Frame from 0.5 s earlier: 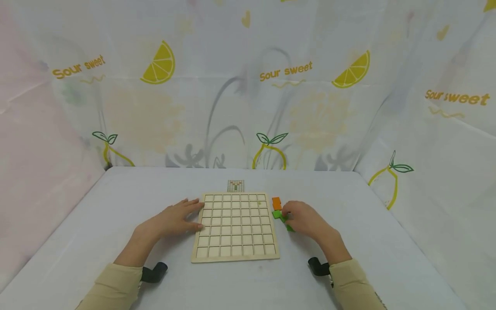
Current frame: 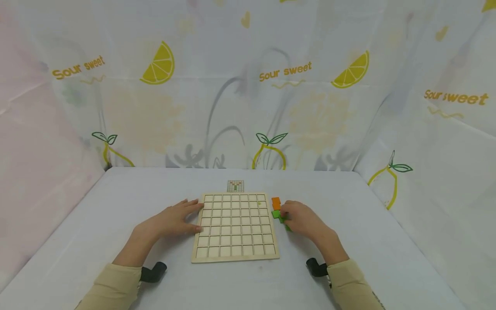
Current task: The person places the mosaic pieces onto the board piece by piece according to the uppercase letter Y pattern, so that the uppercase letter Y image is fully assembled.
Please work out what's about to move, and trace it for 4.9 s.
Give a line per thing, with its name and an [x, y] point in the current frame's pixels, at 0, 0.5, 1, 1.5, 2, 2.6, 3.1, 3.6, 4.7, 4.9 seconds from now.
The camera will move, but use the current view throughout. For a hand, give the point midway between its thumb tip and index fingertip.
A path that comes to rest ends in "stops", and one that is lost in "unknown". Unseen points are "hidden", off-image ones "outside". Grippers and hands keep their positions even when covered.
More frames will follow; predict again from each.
green square mosaic tile: [283, 220] [283, 219] [283, 218] [281, 217] [277, 218] [269, 221] [263, 226] [257, 230] [243, 237] [239, 238]
right hand: [281, 222] [281, 223] [281, 223] [279, 220] [274, 222] [266, 227] [260, 230] [255, 234] [240, 242] [236, 243]

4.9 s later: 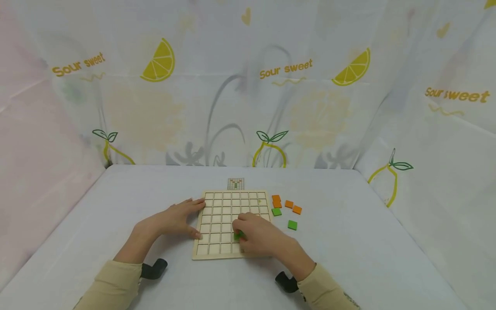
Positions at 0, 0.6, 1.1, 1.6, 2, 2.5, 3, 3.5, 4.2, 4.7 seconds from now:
right hand: [236, 240] [234, 241] [233, 241] [233, 241] [233, 241] [233, 241] [235, 241] [238, 240] [240, 237] [246, 232]

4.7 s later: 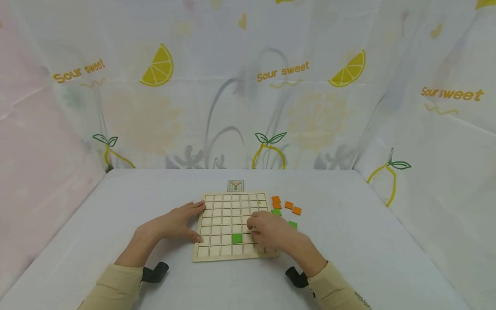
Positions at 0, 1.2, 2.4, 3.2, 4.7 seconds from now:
right hand: [246, 234] [258, 229] [270, 220] [285, 220] [285, 221]

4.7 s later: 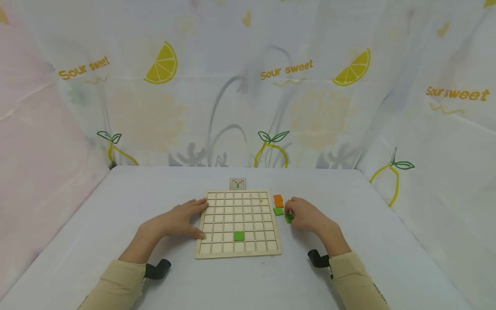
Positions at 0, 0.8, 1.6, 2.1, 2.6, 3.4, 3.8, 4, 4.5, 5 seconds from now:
green square mosaic tile: [289, 219] [289, 217] [288, 216] [285, 214] [279, 213] [264, 216] [257, 219] [254, 220] [247, 222] [245, 224]
right hand: [287, 220] [286, 220] [285, 218] [283, 217] [278, 216] [262, 218] [256, 223] [253, 223] [246, 225] [242, 227]

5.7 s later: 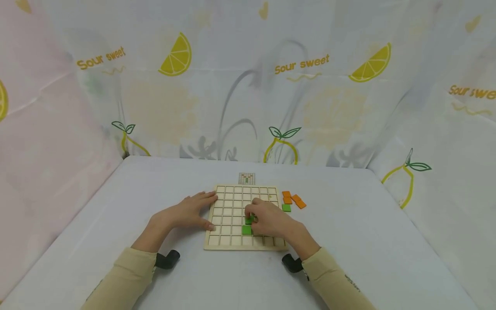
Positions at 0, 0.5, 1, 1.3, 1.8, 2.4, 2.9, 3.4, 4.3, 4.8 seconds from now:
right hand: [246, 223] [245, 222] [245, 221] [247, 221] [259, 213] [267, 209] [278, 208] [281, 210] [286, 213] [285, 213]

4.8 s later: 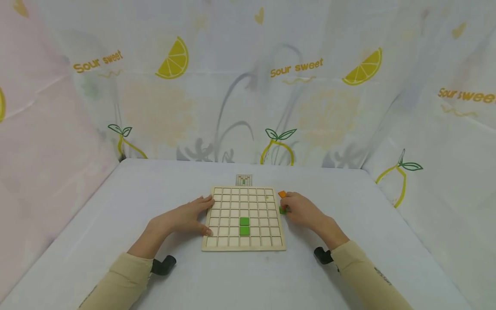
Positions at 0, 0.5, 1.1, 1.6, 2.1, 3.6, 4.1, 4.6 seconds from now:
green square mosaic tile: [283, 210] [284, 212] [283, 208] [274, 206] [266, 210] [246, 212] stops
right hand: [282, 214] [283, 216] [281, 211] [272, 209] [264, 212] [243, 214] stops

